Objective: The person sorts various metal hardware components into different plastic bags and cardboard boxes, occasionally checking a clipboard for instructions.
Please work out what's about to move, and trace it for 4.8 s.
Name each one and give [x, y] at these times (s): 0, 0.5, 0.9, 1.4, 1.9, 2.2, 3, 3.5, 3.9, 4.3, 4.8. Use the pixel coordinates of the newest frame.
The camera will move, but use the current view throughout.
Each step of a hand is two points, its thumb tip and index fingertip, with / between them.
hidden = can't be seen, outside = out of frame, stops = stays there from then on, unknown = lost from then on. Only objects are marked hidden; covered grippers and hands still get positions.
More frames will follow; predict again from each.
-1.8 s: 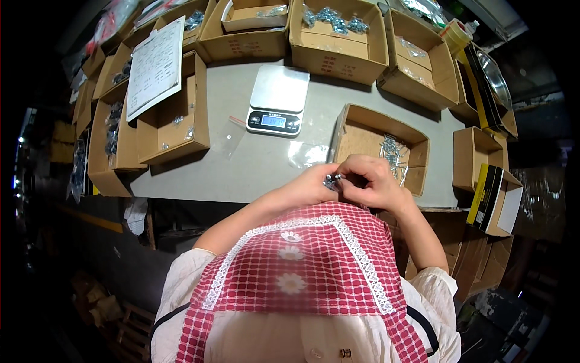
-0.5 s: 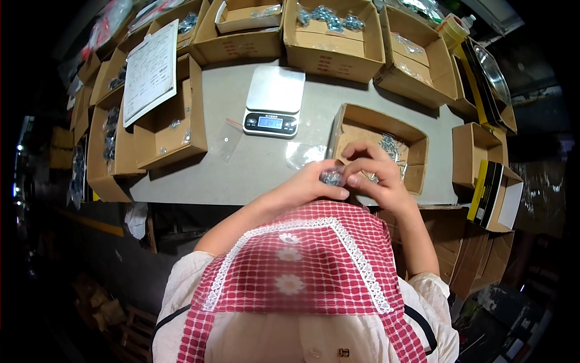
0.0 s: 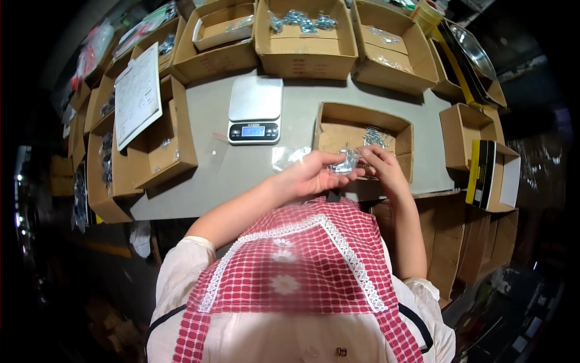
small clear zip bag of screws: [344, 162] [337, 151] [318, 147] [314, 140] [309, 163] [305, 166] [308, 170] [321, 167] [313, 170] stops
left hand: [341, 154]/[354, 161] [325, 152]/[335, 148] [314, 155]/[320, 148] [302, 116]/[330, 118] [316, 167]/[319, 147] [313, 176]/[311, 154] [324, 184]/[321, 167] [334, 181]/[329, 169] [331, 183]/[324, 173] stops
right hand: [366, 150]/[357, 152] [353, 151]/[354, 146] [327, 134]/[330, 130] [337, 196]/[330, 169] [334, 187]/[316, 173] [331, 188]/[315, 171] [347, 149]/[347, 142] [336, 164]/[330, 153] [326, 145]/[335, 140] [336, 140]/[337, 132] [349, 150]/[349, 145]

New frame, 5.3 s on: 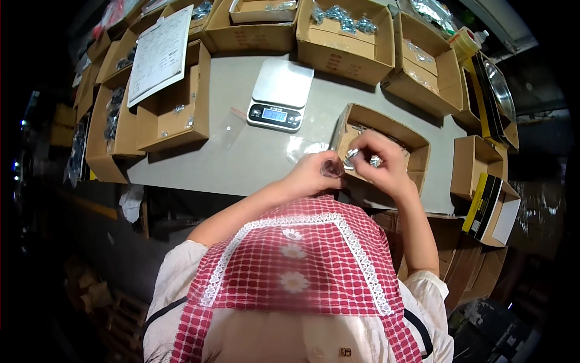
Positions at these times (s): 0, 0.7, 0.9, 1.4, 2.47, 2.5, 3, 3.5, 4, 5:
right hand: [355, 157]/[355, 145] [360, 155]/[364, 153] [360, 155]/[364, 152] [356, 146]/[361, 141] [348, 161]/[355, 156] [348, 159]/[356, 154] [366, 152]/[364, 141] [365, 165]/[367, 162] [356, 160]/[356, 152] [366, 149]/[368, 145]

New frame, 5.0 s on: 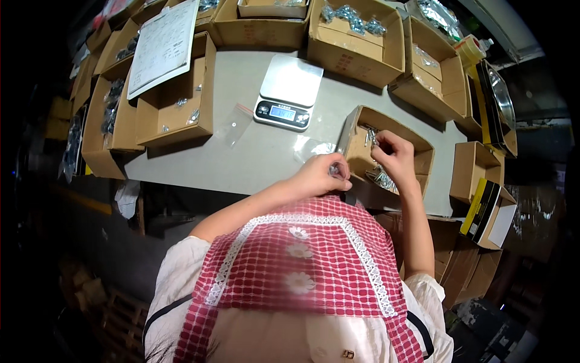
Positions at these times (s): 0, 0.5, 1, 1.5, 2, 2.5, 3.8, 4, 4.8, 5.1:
pinch of silver screws: hidden hidden hidden [370, 148] [355, 157] hidden hidden hidden hidden hidden
right hand: [373, 151]/[375, 148] [368, 135]/[377, 135] [373, 145]/[373, 145] [371, 151]/[378, 150] [364, 156]/[363, 148] [373, 145]/[380, 141] [362, 132]/[362, 128] [362, 136]/[362, 132] [362, 158]/[363, 150] [378, 158]/[388, 152]

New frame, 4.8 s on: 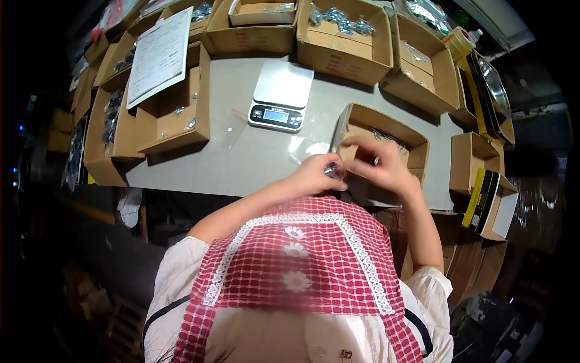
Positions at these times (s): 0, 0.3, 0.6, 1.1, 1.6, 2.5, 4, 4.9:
small clear zip bag of screws: [333, 170] [331, 171] [330, 169] [332, 171] [332, 170] [332, 171] [329, 171] [335, 135]
left hand: [344, 187]/[340, 177] [345, 188]/[342, 179] [344, 187]/[341, 178] [345, 189]/[342, 177] [346, 187]/[342, 177] [346, 188]/[342, 179] [342, 188]/[340, 176] [324, 128]/[329, 119]
right hand: [356, 155]/[357, 147] [375, 156]/[384, 150] [372, 151]/[373, 147] [361, 150]/[362, 141] [376, 142]/[380, 141] [371, 162]/[373, 158] [353, 154]/[359, 150] [349, 133]/[349, 127]

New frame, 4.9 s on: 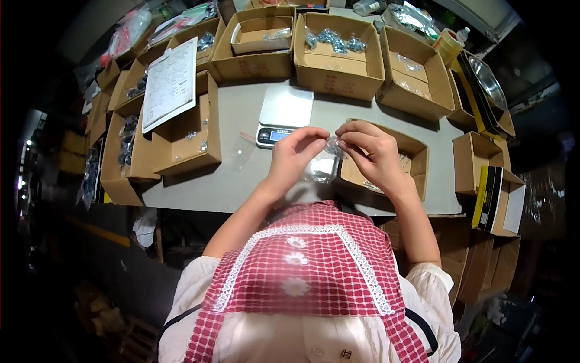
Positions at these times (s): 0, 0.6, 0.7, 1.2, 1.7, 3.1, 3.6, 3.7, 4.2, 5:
small clear zip bag of screws: [333, 149] [326, 142] [331, 141] [323, 137] [305, 144] [258, 115] [180, 52] [148, 46] hidden hidden
left hand: [323, 144]/[327, 136] [321, 132]/[324, 124] [317, 129]/[319, 122] [314, 127]/[313, 125] [296, 135]/[292, 132] [180, 114]/[187, 113] [185, 123]/[194, 121] [186, 124]/[195, 122] [197, 130]/[207, 129] [273, 159]/[268, 137]
right hand: [344, 146]/[343, 140] [342, 141]/[344, 136] [341, 138]/[343, 133] [334, 134]/[337, 123] [309, 142]/[306, 133] [271, 97]/[274, 102] [185, 46]/[188, 49] [159, 42]/[160, 45] [276, 92]/[277, 85] [322, 176]/[322, 169]

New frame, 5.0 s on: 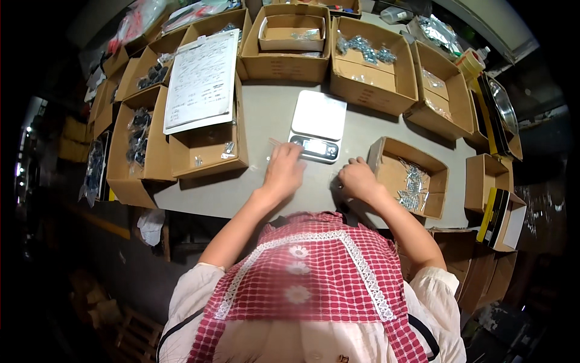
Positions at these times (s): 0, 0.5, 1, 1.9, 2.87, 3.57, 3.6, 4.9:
empty clear zip bag with red strip: [337, 184] [348, 161] [369, 190] [370, 179] [373, 187] [397, 190] [398, 190] [389, 188]
left hand: [304, 169]/[301, 146] [343, 176]/[335, 154] [367, 180]/[371, 174] [373, 181]/[371, 168] [383, 196]/[381, 183] [405, 203]/[405, 189] [406, 203]/[407, 189] [403, 197]/[402, 184]
right hand: [348, 187]/[349, 180] [363, 175]/[363, 160] [382, 180]/[384, 176] [390, 200]/[376, 178] [402, 184]/[409, 176] [425, 182]/[420, 176] [423, 183]/[419, 177] [418, 179]/[414, 173]

